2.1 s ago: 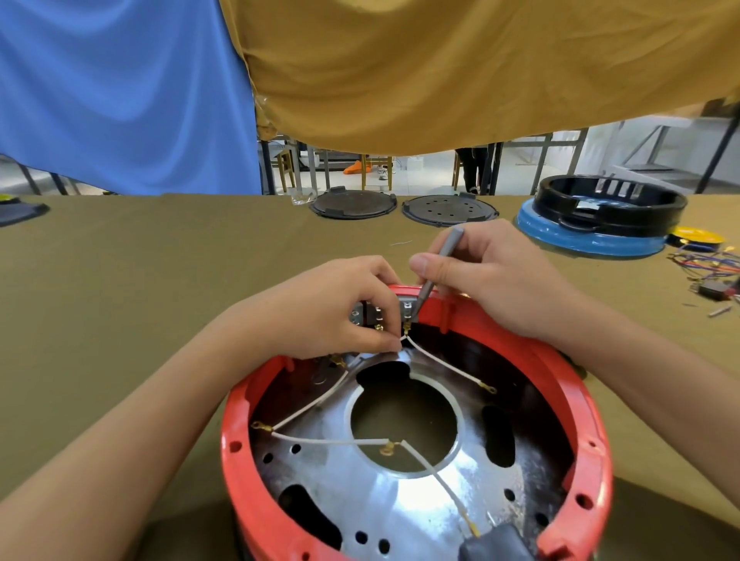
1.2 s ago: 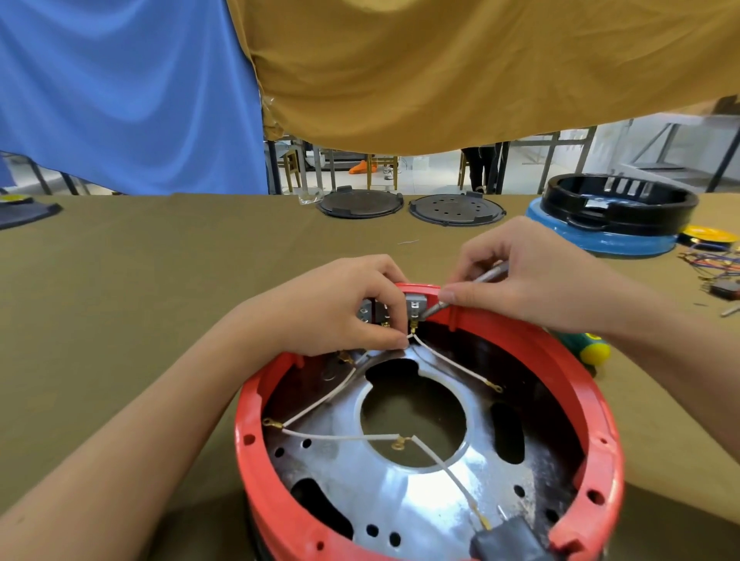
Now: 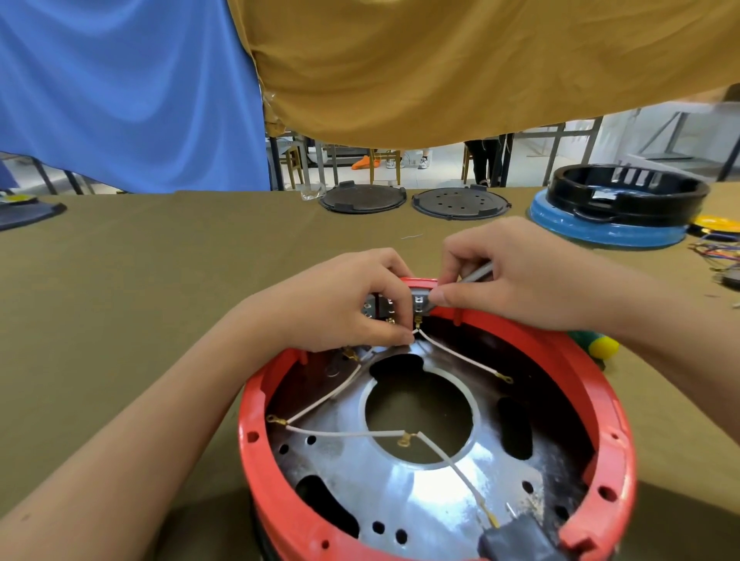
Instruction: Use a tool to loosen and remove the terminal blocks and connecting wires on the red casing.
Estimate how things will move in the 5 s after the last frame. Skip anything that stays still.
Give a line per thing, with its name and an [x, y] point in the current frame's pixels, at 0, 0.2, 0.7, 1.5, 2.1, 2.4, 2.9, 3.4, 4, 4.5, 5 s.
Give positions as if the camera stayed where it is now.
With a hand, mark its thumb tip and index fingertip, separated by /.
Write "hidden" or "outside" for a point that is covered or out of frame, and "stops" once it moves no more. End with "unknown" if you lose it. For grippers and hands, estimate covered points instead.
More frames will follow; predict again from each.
thin gray pry tool: [468, 279] [459, 269] [461, 277] [440, 275] [446, 262] [446, 256] [458, 262] [454, 266] [464, 274] [450, 265] [466, 271]
right hand: [424, 294]/[448, 297] [419, 287]/[444, 285] [421, 293]/[443, 293] [420, 280]/[439, 273] [420, 281]/[424, 278] [421, 283]/[431, 275] [421, 282]/[435, 280] [414, 285]/[440, 283] [419, 289]/[438, 290] [422, 276]/[447, 278] [427, 270]/[460, 278]

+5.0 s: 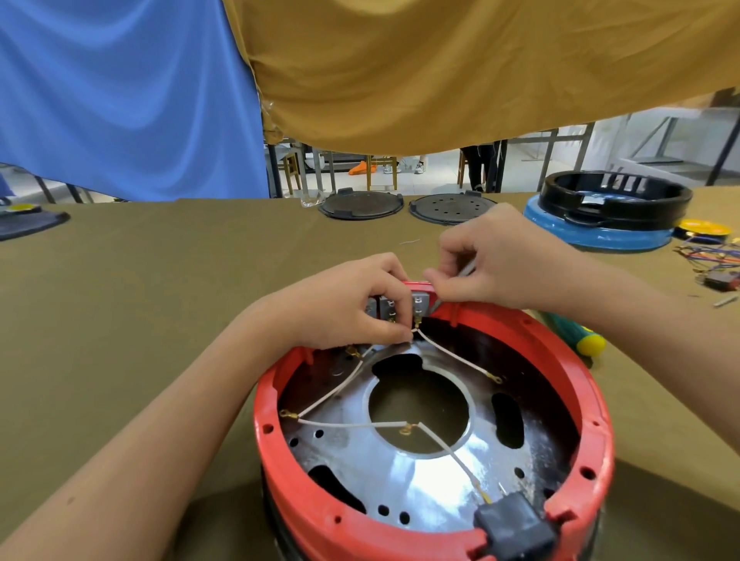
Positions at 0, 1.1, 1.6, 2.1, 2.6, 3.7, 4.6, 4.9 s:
thin gray pry tool: [460, 275] [454, 293] [456, 292] [435, 269] [376, 249] [375, 248] [373, 248] [368, 243]
white wire harness with brass terminals: [358, 368] [356, 359] [362, 367] [364, 355] [366, 353] [367, 367] [379, 382] [380, 371]
left hand: [414, 337]/[413, 337] [407, 335]/[404, 335] [413, 340]/[409, 340] [422, 279]/[417, 291] [389, 289]/[358, 290] [389, 287]/[355, 288] stops
right hand: [424, 274]/[454, 281] [420, 271]/[460, 285] [417, 269]/[463, 282] [421, 230]/[439, 257] [410, 329]/[436, 339] [413, 330]/[405, 340] [420, 349]/[408, 365] [411, 333]/[415, 334]

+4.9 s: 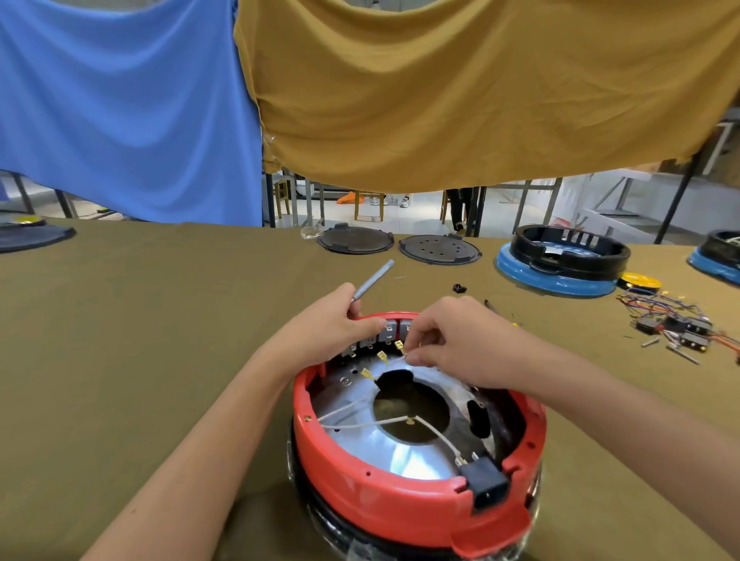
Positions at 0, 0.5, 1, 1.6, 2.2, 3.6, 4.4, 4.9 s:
red round casing: [416, 428] [415, 418] [393, 420] [407, 411] [431, 394] [410, 408] [399, 411] [399, 412]
thin gray pry tool: [371, 281] [367, 274] [345, 264] [326, 291] [341, 271] [442, 287] [443, 297] [438, 311]
white wire harness with brass terminals: [377, 386] [401, 375] [401, 375] [401, 375] [401, 375] [401, 375] [401, 375] [391, 432]
left hand: [385, 318]/[355, 315] [392, 318]/[357, 311] [332, 320]/[331, 303] [322, 342]/[317, 329] [354, 319]/[340, 308] [384, 322]/[394, 302] [403, 337]/[413, 334] [403, 336]/[418, 338]
right hand: [404, 355]/[407, 357] [449, 333]/[431, 303] [480, 370]/[472, 353] [456, 331]/[443, 314] [491, 324]/[468, 302] [431, 285]/[427, 286] [435, 285]/[431, 300] [422, 311]/[420, 317]

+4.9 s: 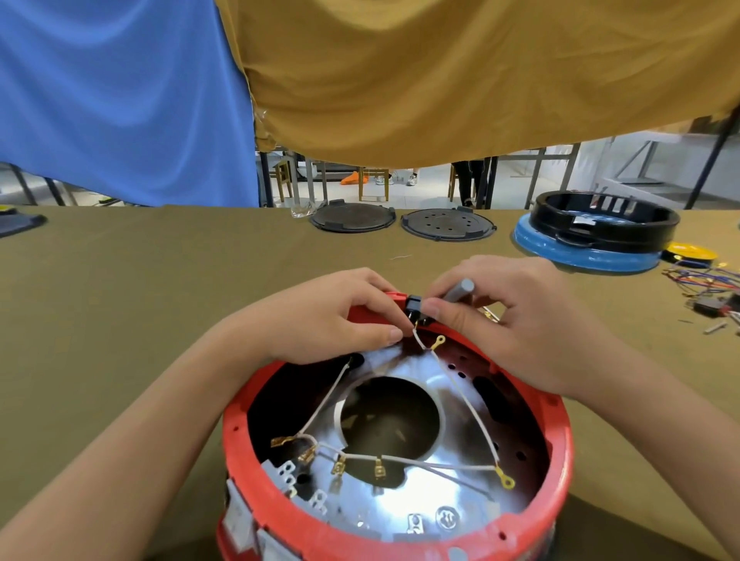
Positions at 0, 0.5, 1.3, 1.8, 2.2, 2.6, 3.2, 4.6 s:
thin gray pry tool: [446, 300] [459, 285] [454, 284] [446, 295] [445, 283] [454, 277] [451, 285] [445, 272]
white wire harness with brass terminals: [387, 459] [387, 464] [407, 471] [387, 468] [382, 470] [388, 470] [377, 471] [394, 458]
left hand: [401, 332]/[421, 335] [402, 338]/[420, 336] [409, 352]/[425, 351] [407, 351]/[426, 351] [405, 350]/[424, 352] [404, 349]/[421, 349] [405, 351]/[422, 351] [407, 342]/[425, 345]
right hand: [425, 300]/[423, 308] [443, 275]/[440, 291] [438, 269]/[439, 296] [425, 292]/[423, 307] [424, 281]/[425, 299] [441, 264]/[438, 283] [436, 281]/[433, 297] [431, 257]/[431, 280]

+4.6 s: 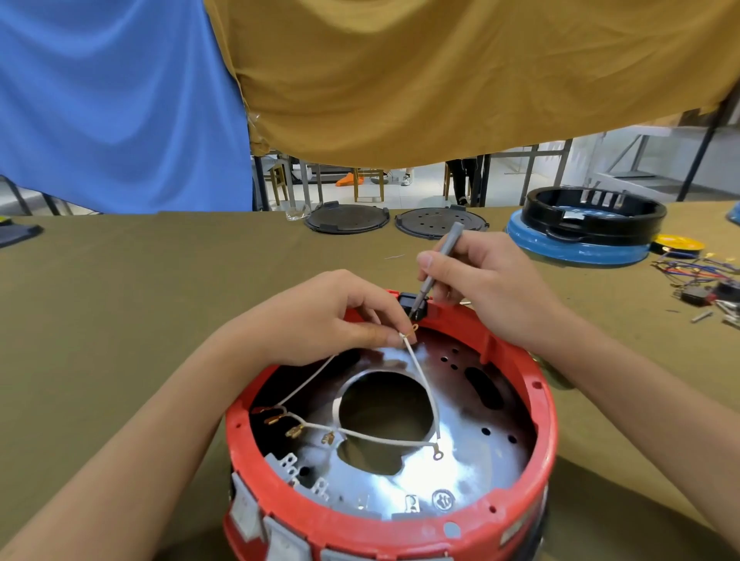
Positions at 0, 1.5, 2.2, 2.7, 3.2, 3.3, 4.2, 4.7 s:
red round casing: [391, 428] [391, 428] [391, 428] [391, 428] [391, 428] [391, 428] [391, 428] [388, 411]
thin gray pry tool: [436, 270] [435, 277] [439, 276] [437, 280] [454, 250] [451, 262] [506, 231] [519, 270]
white wire harness with brass terminals: [379, 440] [379, 452] [377, 452] [372, 450] [391, 402] [395, 399] [421, 255] [484, 282]
left hand: [400, 338]/[417, 341] [401, 335]/[418, 339] [402, 334]/[415, 343] [376, 331]/[402, 333] [384, 278]/[390, 270] [374, 267]/[382, 259] [357, 243]/[374, 252] [358, 299]/[371, 305]
right hand: [422, 255]/[422, 278] [418, 270]/[420, 291] [422, 265]/[423, 285] [424, 270]/[425, 287] [419, 277]/[427, 271] [415, 297]/[425, 280] [487, 240]/[473, 222] [497, 264]/[492, 265]

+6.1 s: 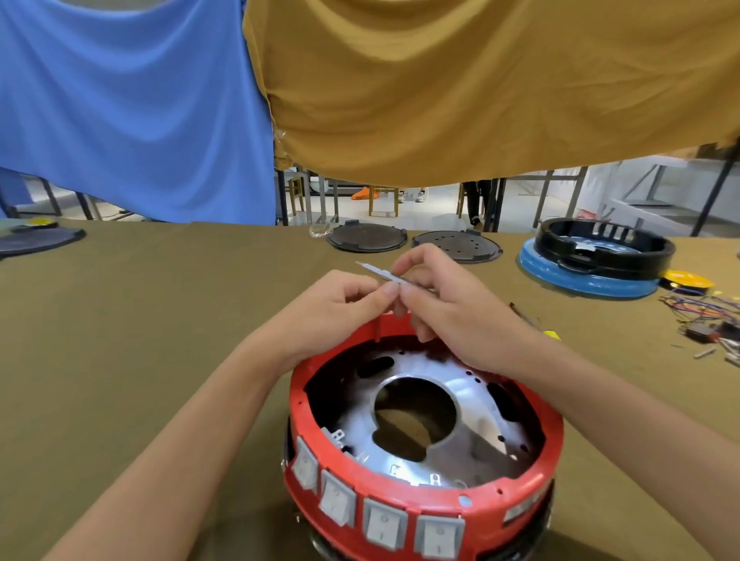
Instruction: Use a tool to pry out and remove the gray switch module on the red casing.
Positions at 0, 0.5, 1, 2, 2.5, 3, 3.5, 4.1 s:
thin gray pry tool: [395, 279] [331, 248] [362, 287] stops
left hand: [400, 283]/[404, 315] [340, 249]/[340, 273] [382, 316]/[364, 313] stops
right hand: [401, 282]/[394, 276] [463, 248]/[461, 259] [427, 328]/[446, 324] [391, 333]/[411, 322] [389, 326]/[409, 321] [389, 322]/[410, 318] [391, 326]/[412, 319] [397, 332]/[410, 317]

